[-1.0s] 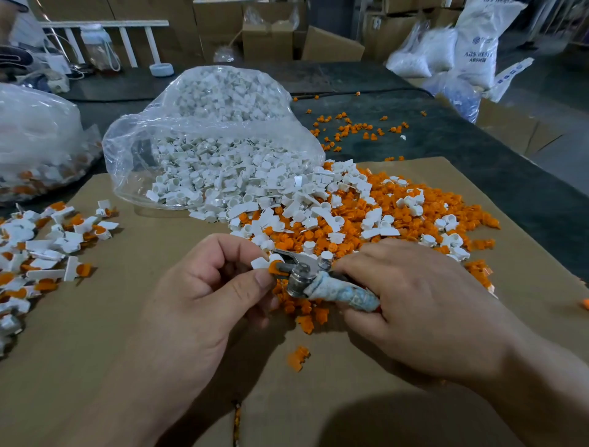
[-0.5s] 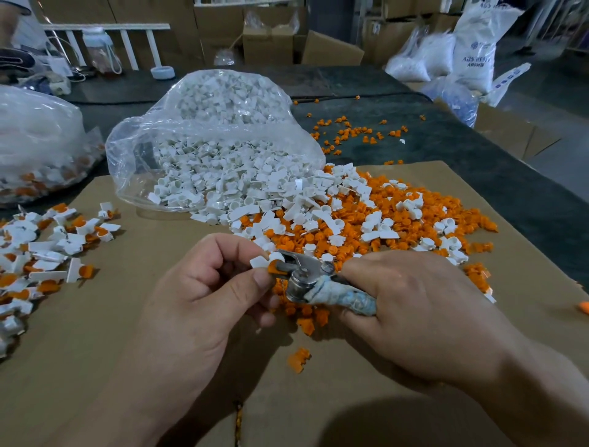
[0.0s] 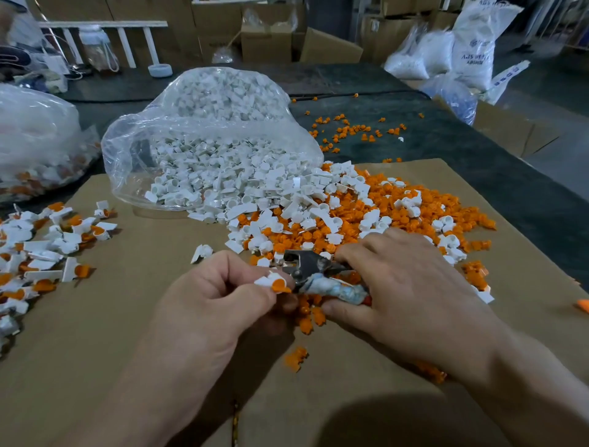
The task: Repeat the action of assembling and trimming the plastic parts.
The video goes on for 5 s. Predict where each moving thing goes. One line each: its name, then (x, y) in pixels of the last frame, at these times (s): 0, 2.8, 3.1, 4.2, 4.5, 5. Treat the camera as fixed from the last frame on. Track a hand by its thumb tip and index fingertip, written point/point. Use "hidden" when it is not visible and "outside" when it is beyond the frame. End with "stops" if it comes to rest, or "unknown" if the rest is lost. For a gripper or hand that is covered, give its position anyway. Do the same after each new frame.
metal cutting pliers with cloth-wrapped handle: (327, 279) (294, 258) stops
small white plastic clip: (202, 253) (202, 253) (213, 255) (283, 271) (278, 270) (286, 277)
small orange plastic insert: hidden hidden (306, 283) (315, 264) (302, 273) (298, 281)
left hand: (275, 305)/(263, 303) (183, 224)/(176, 209) (205, 254)/(214, 247) (292, 294)/(289, 278) (292, 291)/(287, 275) (302, 303)/(293, 268)
right hand: (319, 305)/(328, 265) (286, 336)/(286, 340) (309, 274)/(285, 277) (320, 258)/(300, 252) (314, 268)/(297, 270) (300, 283)/(294, 281)

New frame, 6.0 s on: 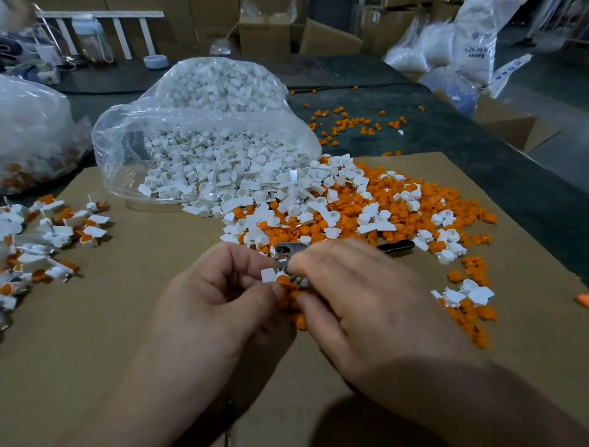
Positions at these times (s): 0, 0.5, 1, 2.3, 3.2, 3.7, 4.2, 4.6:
metal cutting pliers with cloth-wrapped handle: (294, 252) (330, 271) (328, 248) (321, 274) (328, 281) (328, 280) (326, 281) (331, 276)
small white plastic clip: (272, 276) (258, 265) (242, 250) (251, 254) (262, 258) (263, 257) (260, 254) (255, 267)
small orange plastic insert: (284, 280) (271, 270) (258, 252) (263, 261) (274, 266) (275, 265) (271, 263) (266, 272)
left hand: (290, 297)/(279, 275) (270, 282)/(265, 272) (258, 269)/(249, 252) (254, 276)/(256, 262) (263, 280)/(264, 263) (263, 277)/(264, 262) (259, 270)/(262, 256) (258, 285)/(255, 278)
right hand: (297, 296)/(280, 267) (332, 301)/(328, 235) (348, 278)/(329, 236) (349, 299)/(314, 267) (335, 305)/(357, 305) (334, 302)/(363, 307) (324, 301)/(347, 298) (318, 306)/(330, 259)

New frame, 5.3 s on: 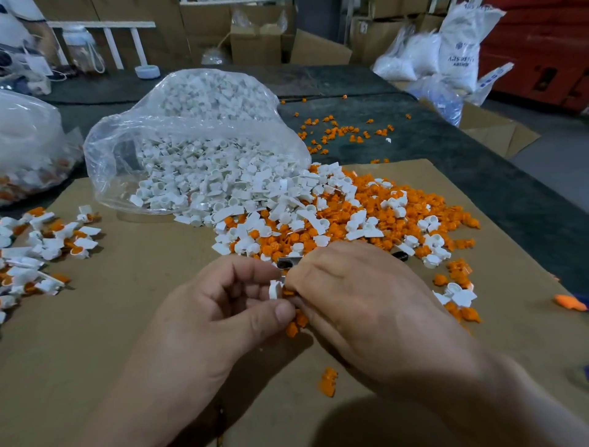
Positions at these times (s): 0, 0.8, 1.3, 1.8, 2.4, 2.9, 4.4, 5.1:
small white plastic clip: (275, 289) (276, 298) (176, 242) hidden hidden hidden hidden hidden
small orange plastic insert: (288, 291) (290, 293) (178, 230) hidden hidden hidden hidden hidden
small white plastic clip: hidden hidden (251, 278) (251, 278) (251, 284) (262, 270) (279, 282) (276, 279)
small orange plastic insert: hidden hidden hidden hidden (302, 286) (312, 262) (288, 287) (284, 289)
left hand: (294, 324)/(276, 280) (296, 332)/(287, 282) (173, 225)/(178, 246) (152, 223)/(153, 212) (248, 292)/(254, 277) (266, 298)/(270, 267) (292, 310)/(278, 278) (278, 307)/(277, 280)
right hand: (298, 299)/(293, 296) (285, 293)/(283, 310) unknown

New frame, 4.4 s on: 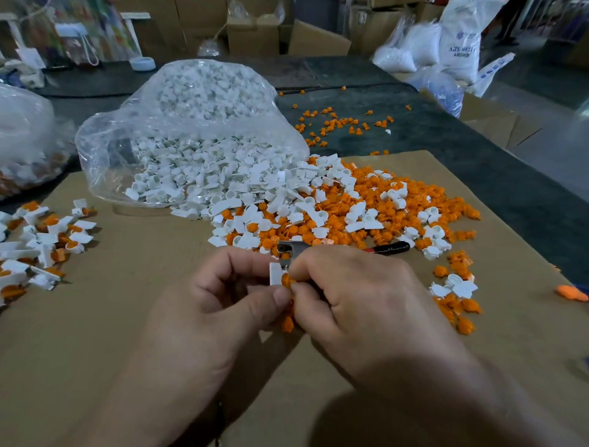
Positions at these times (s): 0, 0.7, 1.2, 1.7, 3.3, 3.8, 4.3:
small white plastic clip: (276, 274) (274, 271) (270, 272) (272, 275) hidden hidden (215, 275)
small orange plastic insert: (286, 279) (282, 281) (281, 281) (280, 280) (280, 270) (275, 271) (273, 267)
left hand: (290, 302)/(276, 270) (276, 299)/(275, 273) (268, 297)/(274, 274) (278, 303)/(273, 280) unknown
right hand: (289, 289)/(289, 292) (279, 284)/(276, 288) (274, 293)/(277, 295) (269, 279)/(276, 291) (280, 273)/(263, 265) (285, 272)/(263, 268) (279, 274)/(265, 267)

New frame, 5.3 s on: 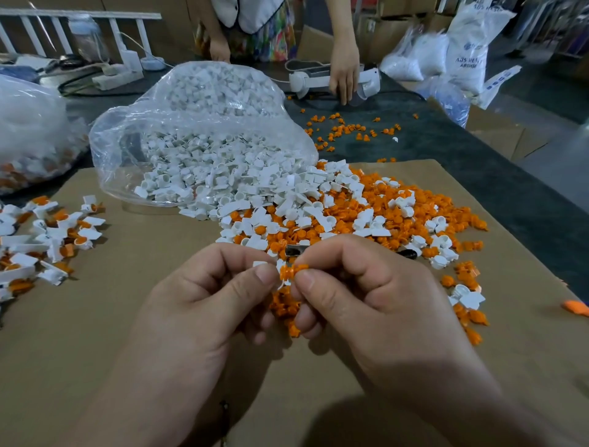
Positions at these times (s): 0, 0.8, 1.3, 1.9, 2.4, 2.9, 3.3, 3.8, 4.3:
metal cutting pliers with cloth-wrapped handle: (296, 251) (296, 251) (296, 251) (332, 275) (329, 261) (326, 247) (330, 244) (317, 274) (313, 274)
small white plastic clip: (260, 265) (282, 279) (278, 275) (244, 259) (250, 256) (246, 254) (233, 243) (242, 245) (248, 250)
small orange plastic insert: (291, 271) (292, 285) (289, 280) (256, 263) (263, 260) (259, 259) (248, 247) (255, 252) (259, 256)
left hand: (272, 282)/(276, 271) (285, 294)/(292, 266) (285, 300)/(290, 269) (255, 273)/(256, 266) (262, 274)/(260, 274) (260, 278)/(254, 277) (252, 273)/(245, 270) (263, 274)/(246, 264) (266, 279)/(252, 277)
right hand: (299, 280)/(291, 281) (293, 287)/(287, 299) (290, 287)/(288, 295) (347, 298)/(334, 235) (350, 276)/(338, 241) (342, 267)/(328, 230) (349, 280)/(320, 235) (343, 305)/(302, 256) (335, 308)/(301, 258)

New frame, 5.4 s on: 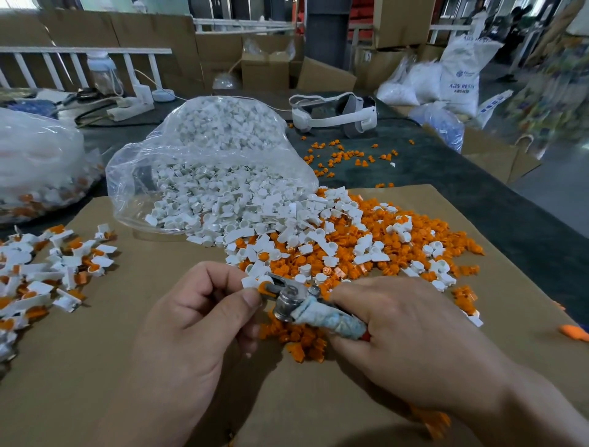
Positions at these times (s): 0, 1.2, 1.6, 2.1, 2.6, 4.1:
metal cutting pliers with cloth-wrapped handle: (318, 308) (304, 284) stops
small white plastic clip: (254, 282) (288, 312) (290, 320) (290, 321) (290, 321) hidden
small orange plastic insert: (265, 288) (299, 312) (301, 321) (302, 318) (302, 317) hidden
left hand: (259, 300)/(257, 301) (312, 346)/(291, 295) (308, 363)/(299, 307) (304, 348)/(305, 311) (298, 346)/(305, 309) (170, 250)/(168, 240)
right hand: (320, 325)/(333, 326) (300, 315)/(295, 322) (293, 324)/(292, 324) (297, 321)/(297, 337) (297, 317)/(294, 332) (283, 334)/(275, 305)

